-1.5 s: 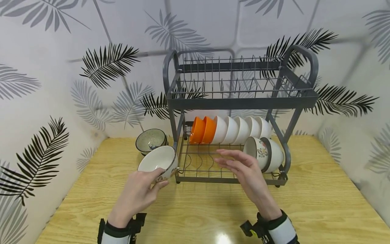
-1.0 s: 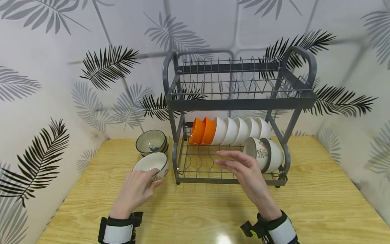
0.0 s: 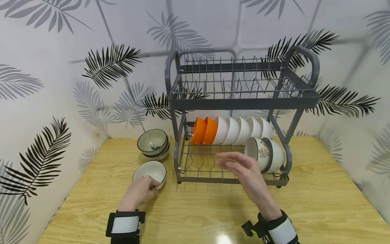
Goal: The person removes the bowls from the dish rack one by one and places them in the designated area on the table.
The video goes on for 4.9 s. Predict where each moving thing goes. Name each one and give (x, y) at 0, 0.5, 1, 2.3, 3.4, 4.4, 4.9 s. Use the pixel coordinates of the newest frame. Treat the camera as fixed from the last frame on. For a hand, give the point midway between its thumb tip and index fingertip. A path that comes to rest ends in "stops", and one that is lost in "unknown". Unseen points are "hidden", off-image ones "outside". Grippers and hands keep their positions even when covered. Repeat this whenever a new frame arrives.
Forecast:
white floral bowl with brown rim: (258, 154) (258, 154) (258, 154) (255, 153) (254, 153) (252, 149) (249, 157)
left hand: (163, 184) (162, 186) (172, 161) (190, 164) (189, 165) (195, 169) (202, 173)
right hand: (221, 155) (229, 153) (246, 148) (254, 146) (252, 143) (251, 139) (261, 142)

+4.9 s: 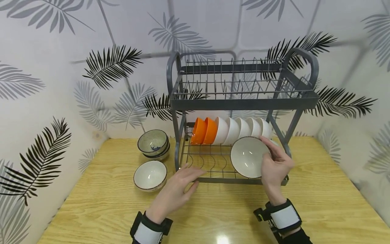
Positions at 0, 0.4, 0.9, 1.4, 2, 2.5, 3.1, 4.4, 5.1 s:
white floral bowl with brown rim: (250, 157) (243, 168) (234, 176) (224, 183) (219, 184) (216, 184) (202, 177) (164, 166) (153, 167)
left hand: (203, 173) (215, 180) (229, 195) (227, 197) (227, 197) (223, 197) (213, 190) (180, 175) (168, 177)
right hand: (261, 142) (250, 150) (237, 157) (227, 162) (223, 164) (221, 163) (222, 157) stops

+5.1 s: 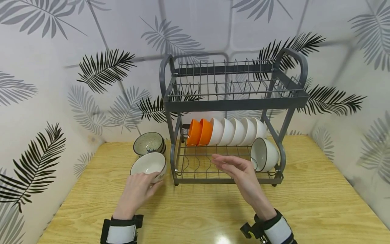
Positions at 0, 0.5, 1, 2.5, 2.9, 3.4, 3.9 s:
left hand: (164, 178) (163, 181) (163, 181) (166, 169) (170, 164) (175, 163) (182, 164)
right hand: (217, 157) (217, 158) (218, 158) (260, 143) (264, 143) (261, 144) (260, 146)

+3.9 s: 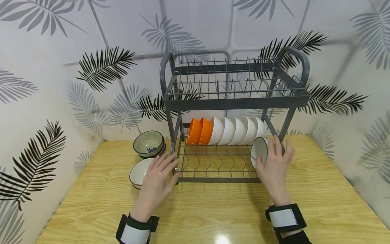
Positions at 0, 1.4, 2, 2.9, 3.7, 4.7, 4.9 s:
larger white bowl with brown rim: (261, 154) (259, 151) (261, 151) (251, 161) (238, 176) (219, 189) (217, 188)
left hand: (182, 163) (188, 166) (190, 167) (206, 175) (228, 198) (226, 202) (227, 202)
right hand: (260, 145) (247, 143) (256, 145) (257, 143) (238, 147) (218, 156) (218, 156)

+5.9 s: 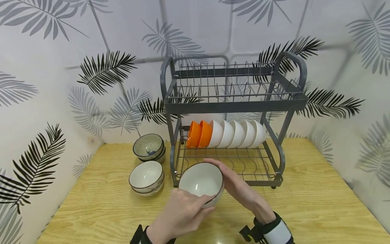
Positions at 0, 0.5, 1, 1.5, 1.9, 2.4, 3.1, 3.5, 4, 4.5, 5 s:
larger white bowl with brown rim: (201, 184) (171, 171) (147, 167) (146, 170) stops
left hand: (213, 199) (187, 181) (166, 171) (162, 175) (163, 175) (163, 176) (163, 175) (164, 166) (181, 158) (193, 141) (197, 134)

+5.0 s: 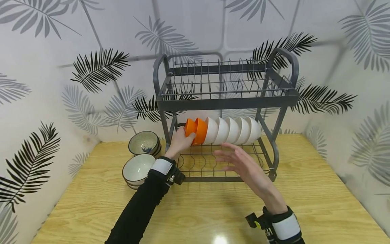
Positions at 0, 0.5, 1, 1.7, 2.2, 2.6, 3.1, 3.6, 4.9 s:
orange plastic bowl: (190, 130) (191, 131) (192, 130) (191, 126) (202, 137) (213, 151) (215, 159) (222, 163) (297, 162)
left hand: (192, 132) (192, 133) (190, 129) (191, 129) (202, 150) (208, 162) (209, 169) (213, 170) (204, 163)
right hand: (226, 145) (227, 144) (226, 145) (228, 136) (229, 130) (225, 139) (225, 149) (232, 153) (296, 151)

